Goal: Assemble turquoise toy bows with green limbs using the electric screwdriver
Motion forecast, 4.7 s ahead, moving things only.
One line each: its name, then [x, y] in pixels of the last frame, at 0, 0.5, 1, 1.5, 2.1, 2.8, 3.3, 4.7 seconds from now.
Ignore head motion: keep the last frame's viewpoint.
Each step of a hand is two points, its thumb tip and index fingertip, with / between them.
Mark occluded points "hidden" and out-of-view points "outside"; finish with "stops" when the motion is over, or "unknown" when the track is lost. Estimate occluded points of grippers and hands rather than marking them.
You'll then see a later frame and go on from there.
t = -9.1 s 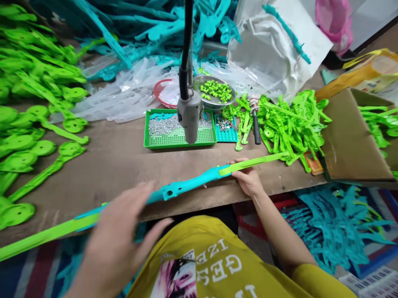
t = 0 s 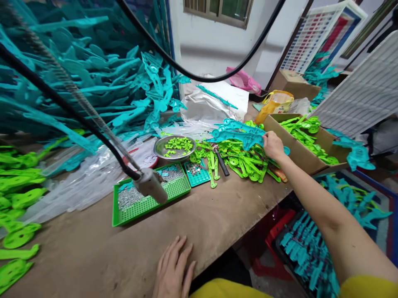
bunch of turquoise bow shells: [243, 134] [250, 136] stops
turquoise bow half shell: hidden [274, 145] [246, 187] [197, 229] [165, 240] [167, 232] [172, 239] [172, 240]
left hand: [189, 261]/[192, 246] [192, 258]/[196, 242] [204, 250]/[194, 242] [167, 258]/[175, 234] [144, 275]/[142, 251] [148, 269]/[144, 244] [154, 267]/[149, 243] [153, 270]/[154, 249]
right hand: [264, 137]/[263, 138] [296, 145]/[294, 144] [267, 177]/[265, 175] [226, 171]/[218, 173] [222, 158]/[214, 154] [228, 248]/[217, 254] [207, 176]/[203, 177] [195, 214]/[192, 216]

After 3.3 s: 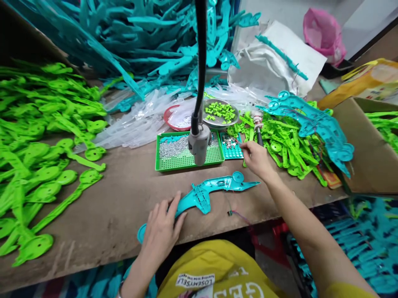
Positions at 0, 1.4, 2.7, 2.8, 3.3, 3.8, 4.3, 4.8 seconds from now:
thin red wires with small circuit board: [241, 219] [241, 219] [241, 219] [241, 219] [241, 219] [237, 215] [232, 212] [221, 207]
left hand: [183, 212]/[182, 193] [183, 214]/[186, 199] [183, 214]/[185, 198] [183, 214]/[185, 198] [182, 212]/[184, 197] [182, 209]/[183, 196] [189, 213]/[189, 202] [215, 215]/[213, 208]
right hand: [245, 152]/[239, 151] [225, 184]/[221, 185] [223, 184]/[221, 184] [224, 183]/[221, 183] [223, 184]/[220, 186] [223, 189]/[216, 187] [228, 216]/[224, 209] [222, 211]/[217, 206]

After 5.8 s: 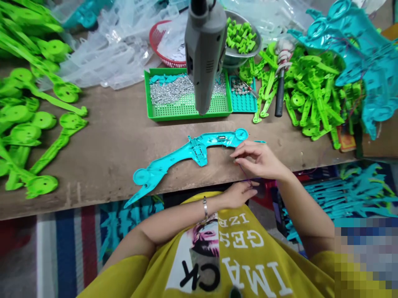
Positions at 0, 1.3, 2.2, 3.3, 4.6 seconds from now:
thin red wires with small circuit board: [243, 172] [223, 175] [208, 178] [216, 166] [214, 149]
left hand: [258, 194]/[260, 187] [195, 193]/[197, 176] [175, 176]/[174, 171] [186, 152]/[199, 152] [187, 161]/[187, 143]
right hand: [238, 160]/[232, 159] [250, 144]/[252, 140] [235, 183]/[235, 182] [190, 191]/[182, 197] [216, 147]/[212, 150]

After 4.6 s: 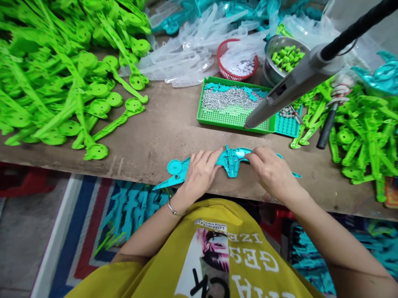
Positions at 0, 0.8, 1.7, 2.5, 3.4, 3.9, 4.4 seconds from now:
turquoise bow half shell: [231, 160] [231, 161] [232, 161] [231, 163] [234, 163] [237, 163] [241, 159]
thin red wires with small circuit board: [249, 162] [244, 163] [241, 162] [239, 164] [234, 164] [236, 161] [224, 155]
left hand: [219, 165]/[224, 149] [219, 165]/[220, 161] [226, 166]/[226, 162] [224, 162]/[225, 165] [210, 167]/[210, 167] [212, 166]/[213, 167] [169, 154]/[165, 152]
right hand: [253, 160]/[246, 163] [244, 160]/[240, 160] [242, 162]/[238, 161] [240, 165]/[235, 163] [242, 166]/[239, 152] [245, 163]/[243, 154] [266, 159]/[259, 155]

